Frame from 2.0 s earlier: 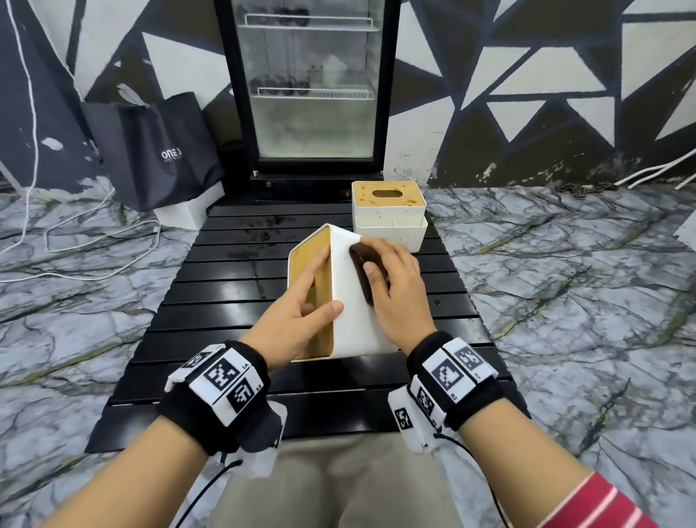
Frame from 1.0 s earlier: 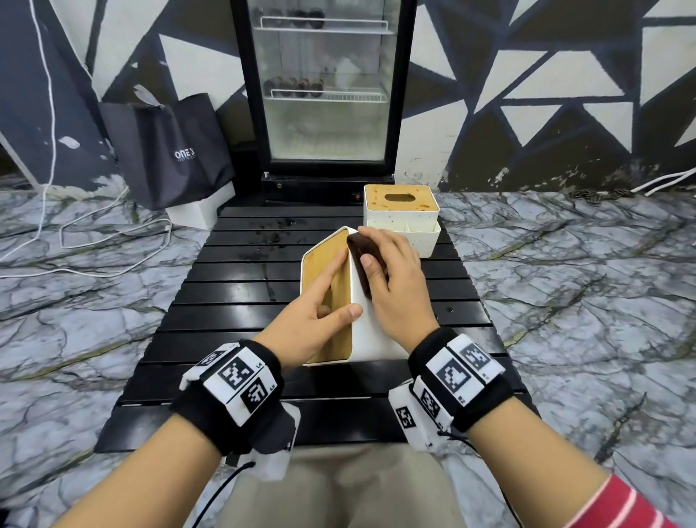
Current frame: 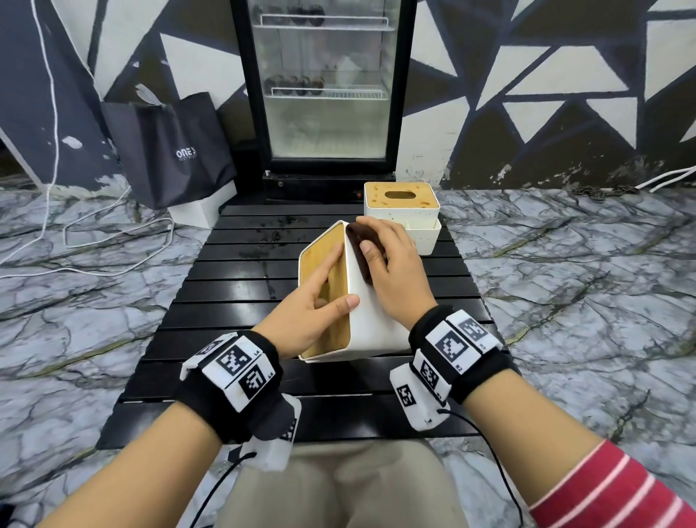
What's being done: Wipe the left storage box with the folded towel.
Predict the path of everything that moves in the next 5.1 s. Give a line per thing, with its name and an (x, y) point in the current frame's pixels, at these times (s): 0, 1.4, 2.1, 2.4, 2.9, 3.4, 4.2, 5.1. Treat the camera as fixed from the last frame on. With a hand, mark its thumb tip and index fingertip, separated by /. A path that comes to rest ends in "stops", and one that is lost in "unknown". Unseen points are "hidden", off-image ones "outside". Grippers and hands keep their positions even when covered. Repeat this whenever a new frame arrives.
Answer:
white storage box with wooden lid: (350, 294) (340, 292) (352, 296) (354, 298) (355, 298) (356, 301) (352, 317) (338, 314)
folded dark brown towel: (360, 247) (366, 302) (374, 283) (364, 273) (367, 259) (365, 250) (390, 274) (373, 302)
left hand: (360, 296)/(343, 238) (357, 286)/(327, 233) (351, 306)/(341, 247) (355, 310)/(347, 250) (353, 313)/(348, 253) (353, 316)/(349, 253) (353, 328)/(347, 259) (352, 306)/(320, 248)
right hand: (367, 241)/(358, 220) (375, 305)/(364, 277) (379, 282)/(375, 256) (372, 273)/(364, 245) (376, 259)/(368, 230) (371, 248)/(363, 220) (395, 271)/(384, 241) (379, 296)/(369, 271)

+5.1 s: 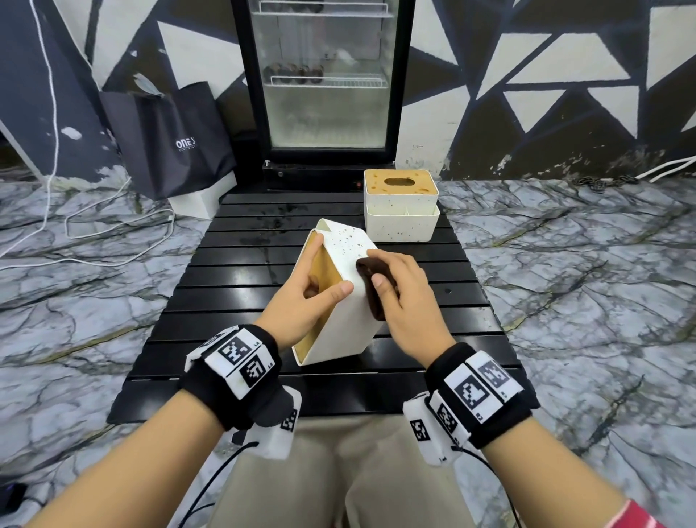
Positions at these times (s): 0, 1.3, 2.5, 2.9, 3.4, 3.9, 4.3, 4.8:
white storage box with wooden lid: (338, 292) (347, 293) (357, 295) (360, 293) (358, 294) (358, 291) (363, 293) (367, 294)
folded dark brown towel: (372, 281) (381, 296) (379, 264) (384, 255) (374, 272) (378, 273) (389, 265) (387, 265)
left hand: (352, 283)/(321, 229) (373, 295)/(336, 235) (382, 314)/(358, 239) (388, 315)/(366, 239) (379, 308)/(357, 235) (371, 302)/(352, 235) (374, 305)/(358, 232) (376, 312)/(364, 236)
right hand: (378, 274)/(369, 251) (389, 292)/(376, 267) (385, 263)/(377, 240) (389, 253)/(379, 232) (381, 268)/(369, 245) (386, 271)/(375, 250) (396, 263)/(386, 244) (393, 263)/(384, 240)

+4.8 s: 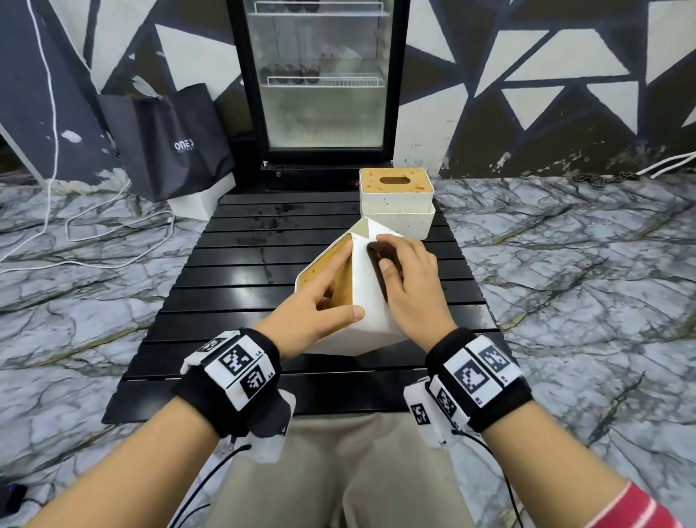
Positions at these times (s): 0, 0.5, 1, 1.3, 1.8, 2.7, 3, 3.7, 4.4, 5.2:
white storage box with wooden lid: (357, 292) (359, 292) (363, 292) (362, 293) (356, 292) (355, 289) (353, 288) (354, 290) (348, 298) (360, 314)
folded dark brown towel: (378, 262) (390, 257) (388, 241) (393, 240) (373, 258) (362, 277) (359, 288) (372, 272) (393, 243) (418, 248)
left hand: (366, 310)/(355, 234) (356, 315)/(353, 240) (353, 321)/(359, 246) (350, 325)/(356, 248) (359, 318)/(355, 242) (362, 312)/(354, 239) (355, 307)/(351, 235) (346, 311)/(351, 237) (298, 313)/(330, 249) (342, 344)/(330, 258)
right hand: (385, 260)/(376, 238) (395, 256)/(386, 233) (394, 238)/(385, 214) (398, 238)/(390, 215) (379, 262)/(371, 232) (368, 278)/(356, 252) (366, 290)/(355, 264) (379, 273)/(368, 248) (394, 232)/(377, 217) (418, 235)/(405, 220)

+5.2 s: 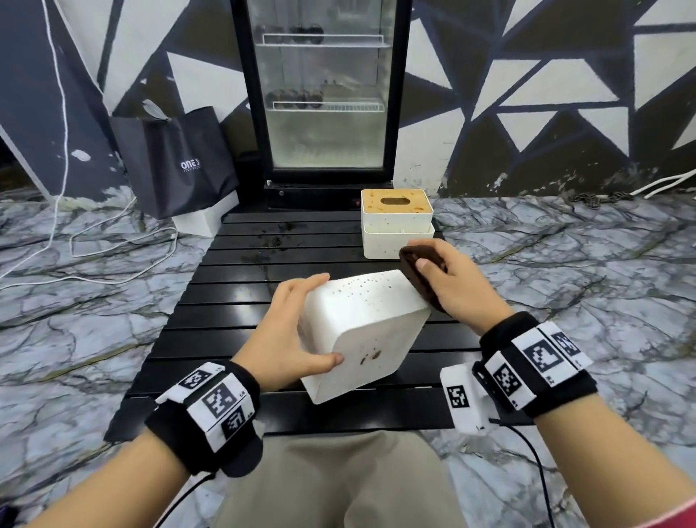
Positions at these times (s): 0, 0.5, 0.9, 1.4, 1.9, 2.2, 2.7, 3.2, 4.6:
folded dark brown towel: (419, 269) (410, 279) (411, 287) (413, 288) (402, 288) (383, 291) (375, 293) (377, 290) (378, 282)
left hand: (346, 362)/(335, 278) (356, 349)/(346, 288) (358, 347)/(351, 294) (358, 344)/(351, 291) (359, 342)/(351, 289) (360, 343)/(350, 289) (360, 339)/(347, 286) (360, 339)/(348, 287) (368, 320)/(359, 291)
right hand: (419, 256)/(406, 242) (408, 271)/(398, 254) (412, 285)/(400, 264) (416, 285)/(402, 265) (408, 289)/(393, 270) (391, 292)/(379, 273) (381, 293)/(369, 274) (385, 291)/(371, 272) (384, 284)/(367, 265)

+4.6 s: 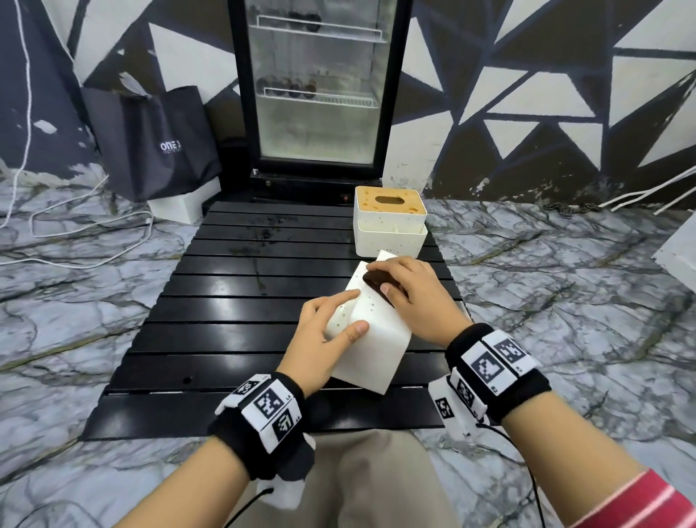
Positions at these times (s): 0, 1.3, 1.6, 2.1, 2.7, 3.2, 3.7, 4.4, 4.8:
white storage box with wooden lid: (370, 326) (369, 327) (371, 325) (373, 327) (372, 329) (382, 327) (377, 317) (336, 297) (334, 296)
folded dark brown towel: (378, 282) (366, 314) (379, 286) (389, 263) (372, 312) (434, 287) (431, 295) (342, 294) (344, 293)
left hand: (370, 321)/(362, 291) (361, 322)/(364, 291) (365, 322)/(363, 291) (363, 323)/(362, 291) (363, 325)/(364, 293) (411, 338)/(390, 283) (394, 317)/(368, 272) (331, 282)/(311, 256) (328, 285)/(309, 257)
right hand: (385, 284)/(368, 264) (374, 316)/(352, 296) (385, 285)/(367, 269) (394, 264)/(378, 249) (381, 316)/(359, 297) (435, 282)/(422, 257) (434, 287)/(424, 264) (339, 298)/(342, 263) (342, 296)/(343, 265)

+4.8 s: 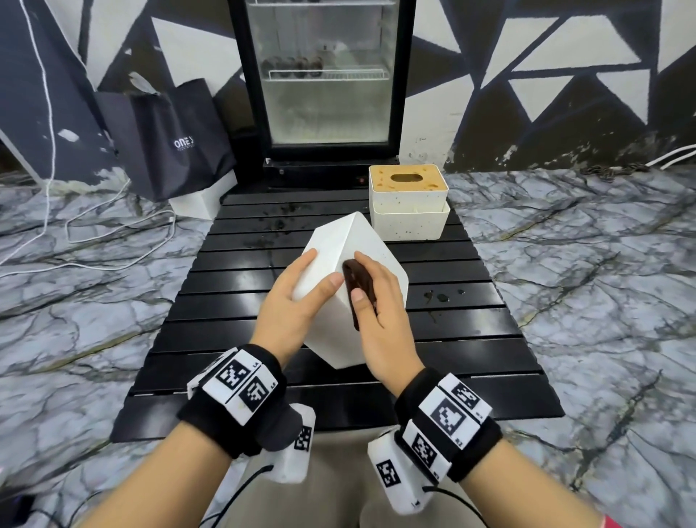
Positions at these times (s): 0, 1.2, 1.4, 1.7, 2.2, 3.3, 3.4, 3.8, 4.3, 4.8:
white storage box with wooden lid: (348, 288) (357, 288) (359, 288) (362, 287) (359, 287) (358, 287) (360, 288) (362, 289) (355, 288) (356, 286)
folded dark brown towel: (358, 284) (379, 286) (391, 290) (382, 274) (371, 247) (396, 285) (393, 294) (391, 310) (379, 310) (374, 280)
left hand: (339, 278)/(319, 247) (351, 275)/(326, 246) (354, 277)/(330, 246) (358, 277)/(335, 243) (362, 276)/(334, 243) (351, 278)/(328, 245) (353, 277)/(328, 246) (354, 275)/(327, 245) (346, 270)/(319, 244) (355, 274)/(328, 245)
right hand: (356, 288)/(356, 254) (376, 289)/(375, 259) (388, 293)/(390, 262) (380, 282)/(381, 249) (371, 254)/(369, 220) (395, 290)/(397, 261) (390, 301)/(394, 270) (388, 315)/(393, 280) (378, 317)/(382, 279) (370, 284)/(374, 250)

